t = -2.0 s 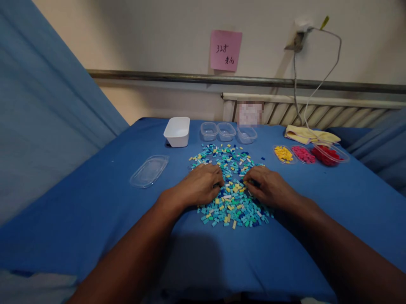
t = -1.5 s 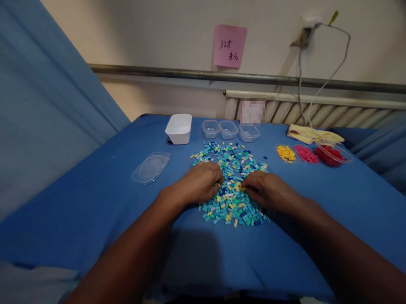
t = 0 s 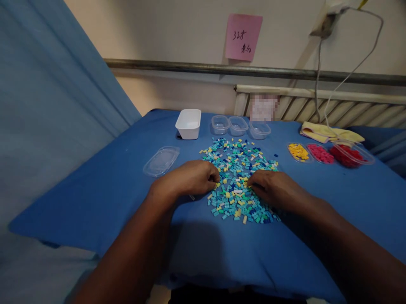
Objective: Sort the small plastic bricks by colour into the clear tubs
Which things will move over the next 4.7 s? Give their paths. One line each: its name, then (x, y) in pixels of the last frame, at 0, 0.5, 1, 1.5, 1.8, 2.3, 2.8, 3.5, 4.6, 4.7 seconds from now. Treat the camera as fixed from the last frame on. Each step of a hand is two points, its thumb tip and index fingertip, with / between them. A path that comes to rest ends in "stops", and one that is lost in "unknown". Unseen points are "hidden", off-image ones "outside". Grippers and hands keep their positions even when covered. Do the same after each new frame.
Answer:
few small yellow bricks: (248, 183) (247, 178) (247, 173) (302, 150) (306, 151) hidden hidden hidden hidden hidden
left hand: (211, 187)/(213, 190) (246, 179)/(246, 180) (246, 174)/(247, 172) (243, 166)/(243, 167) (243, 168)/(245, 168) (237, 168)/(239, 167) (240, 178)/(238, 162) (237, 175)/(234, 160) (208, 141)/(211, 145) (206, 139)/(209, 145)
right hand: (253, 186)/(249, 189) (249, 181)/(246, 180) (247, 176)/(245, 175) (302, 151)/(299, 150) (307, 153)/(304, 150) (302, 154)/(295, 151) (237, 197)/(236, 167) (263, 176)/(260, 159) (249, 185)/(244, 184) (247, 185)/(242, 184)

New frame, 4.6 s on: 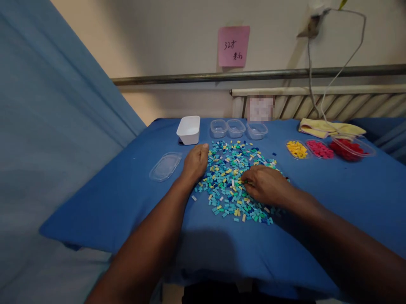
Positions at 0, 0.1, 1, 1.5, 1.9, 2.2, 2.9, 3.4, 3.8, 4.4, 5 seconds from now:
small yellow brick: (240, 181) (241, 180) (255, 171) (303, 149) hidden hidden hidden hidden hidden hidden hidden
right hand: (249, 183)/(244, 183) (246, 183)/(242, 182) (253, 174)/(252, 169) (301, 142)/(303, 147) (304, 140)/(304, 139) (273, 157)/(270, 148) (244, 183)/(243, 164) (235, 247)/(218, 203) (237, 203)/(233, 175) (236, 224)/(226, 187) (233, 225)/(225, 188)

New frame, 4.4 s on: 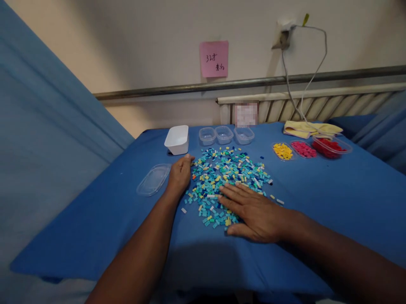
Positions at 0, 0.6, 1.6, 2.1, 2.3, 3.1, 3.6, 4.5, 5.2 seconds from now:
left hand: (189, 153)/(195, 158) (193, 154)/(198, 159) (193, 155)/(197, 159) (194, 156)/(197, 160) (194, 156)/(198, 160) (196, 156)/(201, 163) (197, 157)/(202, 166) (198, 157)/(201, 166) (200, 158)/(202, 162)
right hand: (227, 236)/(217, 197) (225, 237)/(216, 198) (224, 230)/(219, 193) (223, 240)/(214, 199) (223, 240)/(215, 199) (224, 241)/(213, 202) (224, 231)/(217, 195) (226, 215)/(225, 184) (229, 223)/(221, 190)

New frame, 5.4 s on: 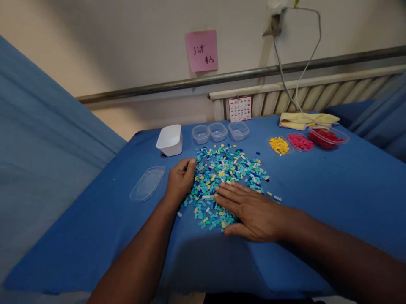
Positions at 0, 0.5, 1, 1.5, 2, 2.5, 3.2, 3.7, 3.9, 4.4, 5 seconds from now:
pile of mixed small bricks: (224, 185) (224, 183) (229, 188) (220, 184) (220, 183) (220, 182) (220, 182) (220, 188) (222, 192) (221, 195) (221, 196)
left hand: (194, 161)/(198, 163) (213, 175)/(216, 173) (211, 175)/(214, 172) (262, 252)/(273, 223) (252, 236)/(262, 222) (251, 234)/(263, 222) (244, 210)/(241, 185) (198, 167)/(197, 162) (192, 163)/(198, 161) (189, 161)/(198, 165) (184, 158)/(195, 164)
right hand: (224, 238)/(213, 199) (224, 227)/(214, 202) (275, 161)/(270, 160) (262, 164)/(257, 164) (318, 140)/(330, 131) (287, 144)/(283, 136) (242, 179)/(239, 162) (218, 195)/(213, 173) (229, 160)/(232, 148) (206, 179)/(203, 164) (208, 166)/(205, 158)

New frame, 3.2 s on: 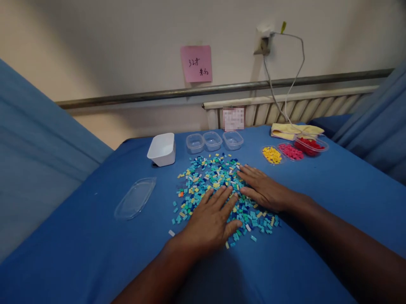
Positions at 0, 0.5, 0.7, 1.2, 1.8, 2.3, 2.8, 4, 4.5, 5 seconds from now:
clear plastic tub: (233, 140) (233, 140) (233, 140) (233, 140) (233, 140) (235, 146) (262, 168) stops
pile of mixed small bricks: (217, 194) (217, 201) (219, 204) (218, 208) (219, 209) (218, 206) (220, 206) (212, 202) stops
left hand: (243, 225)/(239, 197) (194, 179)/(193, 173) (188, 174)/(194, 172) (185, 172)/(193, 176) (180, 170)/(190, 175) (180, 170)/(189, 172) (212, 186)/(209, 172) (207, 188)/(206, 175) (218, 207)/(225, 194) (205, 190)/(215, 188)
right hand: (240, 191)/(235, 173) (216, 210)/(210, 185) (225, 171)/(228, 158) (203, 192)/(198, 175) (205, 178)/(201, 169) (243, 152)/(241, 152) (275, 181)/(262, 174) (226, 191)/(221, 190) (239, 193)/(232, 192) (244, 197)/(234, 195)

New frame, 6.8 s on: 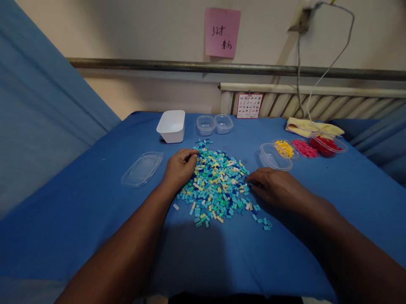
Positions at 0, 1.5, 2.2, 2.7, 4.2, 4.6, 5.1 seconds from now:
few small turquoise bricks: (264, 222) (254, 202) hidden hidden (276, 163) stops
right hand: (255, 187)/(247, 186) (258, 207)/(249, 205) (258, 202)/(255, 206) (257, 195)/(257, 203) (272, 223)/(267, 223) (258, 221)/(253, 225) (247, 219)/(250, 229)

